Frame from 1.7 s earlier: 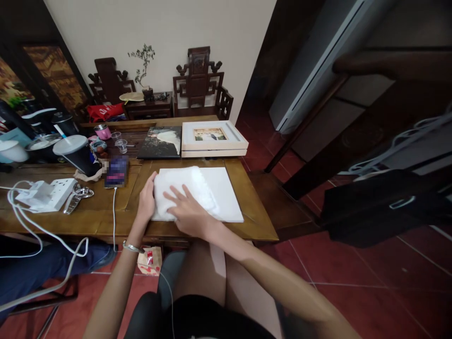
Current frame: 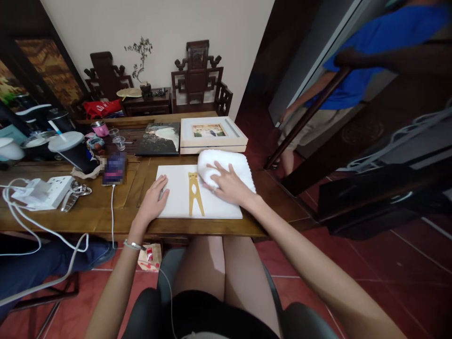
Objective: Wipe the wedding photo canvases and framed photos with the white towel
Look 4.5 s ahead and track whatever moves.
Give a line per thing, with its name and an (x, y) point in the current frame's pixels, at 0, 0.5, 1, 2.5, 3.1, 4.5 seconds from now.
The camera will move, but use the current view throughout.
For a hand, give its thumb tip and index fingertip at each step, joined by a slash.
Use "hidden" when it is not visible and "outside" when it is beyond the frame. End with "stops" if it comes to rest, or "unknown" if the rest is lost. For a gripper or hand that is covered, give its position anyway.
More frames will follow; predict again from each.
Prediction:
white towel: (226, 174) (238, 211) (223, 168) (232, 195) (205, 214) (182, 187)
left hand: (169, 190)/(170, 180) (170, 190)/(171, 180) (169, 190)/(171, 180) (170, 190)/(171, 179) (169, 189)/(171, 179) (147, 177)/(154, 167)
right hand: (206, 185)/(210, 185) (236, 245)/(229, 250) (211, 177)/(209, 177) (233, 217)/(219, 218) (198, 246)/(189, 245) (168, 208)/(162, 203)

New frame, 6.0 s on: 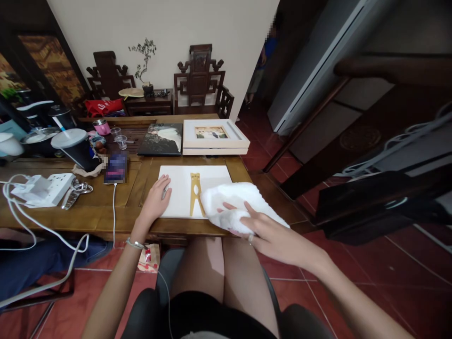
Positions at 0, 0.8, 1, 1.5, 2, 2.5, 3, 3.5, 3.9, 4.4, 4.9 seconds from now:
white towel: (240, 206) (244, 216) (235, 194) (236, 200) (227, 175) (242, 213) (212, 182) (209, 175) (206, 204) (199, 176) (201, 182)
right hand: (243, 230)/(233, 235) (250, 245)/(236, 249) (234, 209)/(228, 213) (227, 221)/(223, 224) (210, 183)/(209, 183) (243, 240)/(232, 241) (210, 203)/(195, 199) (205, 190)/(191, 184) (209, 231)/(194, 235) (189, 191)/(180, 184) (201, 197)/(192, 200)

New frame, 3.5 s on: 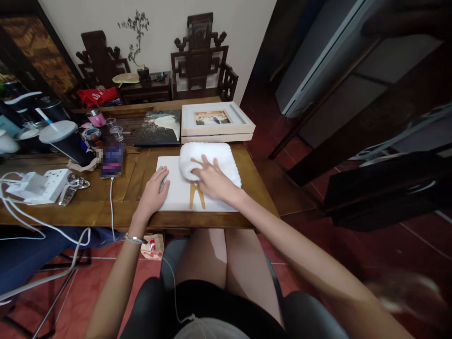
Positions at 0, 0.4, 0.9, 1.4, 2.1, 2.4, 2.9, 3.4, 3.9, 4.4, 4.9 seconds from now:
white towel: (209, 165) (205, 196) (199, 166) (200, 173) (229, 156) (247, 202) (230, 156) (241, 192) (228, 160) (244, 169) (231, 175)
right hand: (205, 181)/(190, 175) (210, 225)/(194, 229) (188, 183)/(178, 176) (200, 189)/(191, 193) (227, 170)/(216, 172) (263, 236)/(241, 239) (210, 168)/(211, 168) (239, 220)/(230, 224) (210, 169)/(212, 171) (271, 194)/(240, 191) (231, 200)/(217, 199)

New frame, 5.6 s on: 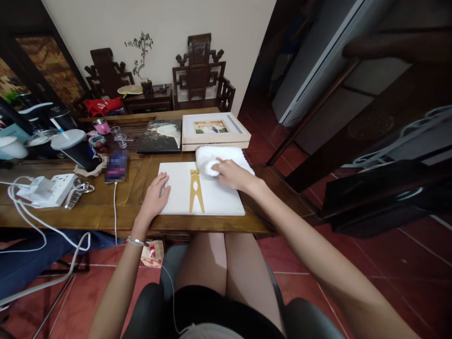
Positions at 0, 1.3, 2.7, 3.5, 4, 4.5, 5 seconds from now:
white towel: (222, 162) (245, 217) (206, 195) (191, 198) (182, 161) (234, 169) (232, 177)
left hand: (170, 186)/(171, 177) (171, 186)/(172, 177) (170, 186)/(173, 175) (152, 173)/(161, 167) (170, 184)/(171, 176) stops
right hand: (224, 174)/(215, 177) (262, 253)/(242, 260) (194, 219)/(186, 217) (189, 227)/(181, 230) (175, 173)/(169, 174) (231, 185)/(220, 184) (236, 195)/(223, 198)

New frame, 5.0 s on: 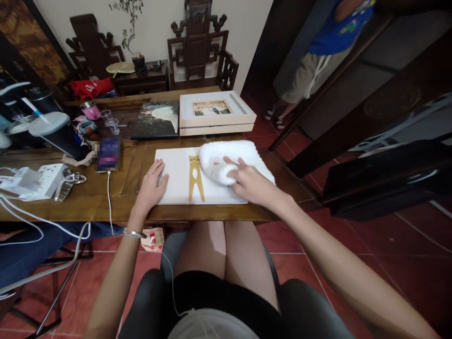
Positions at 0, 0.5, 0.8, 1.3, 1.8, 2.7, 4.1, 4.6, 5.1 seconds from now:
white towel: (233, 164) (239, 180) (235, 171) (236, 172) (229, 148) (223, 142) (241, 187) (228, 152) (233, 169)
right hand: (237, 182)/(223, 186) (247, 206)/(231, 211) (235, 194)/(223, 196) (235, 193)/(228, 197) (229, 162)/(216, 164) (224, 154)/(216, 159) (257, 214)/(240, 222) (224, 168)/(214, 169) (242, 190)/(230, 197)

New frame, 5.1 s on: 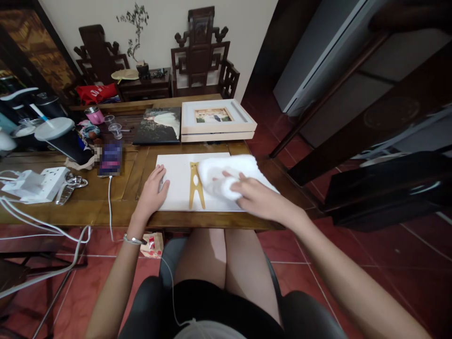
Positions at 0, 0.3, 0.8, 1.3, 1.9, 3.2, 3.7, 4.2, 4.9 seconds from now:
white towel: (234, 177) (227, 157) (231, 186) (216, 191) (203, 167) (203, 164) (186, 152) (237, 180) (228, 158)
right hand: (242, 197)/(231, 205) (220, 172)/(211, 172) (248, 206)/(232, 208) (213, 218)/(199, 219) (192, 188)/(184, 185) (200, 179)/(190, 178) (176, 160)/(172, 160) (238, 205)/(230, 210) (212, 168)/(211, 169)

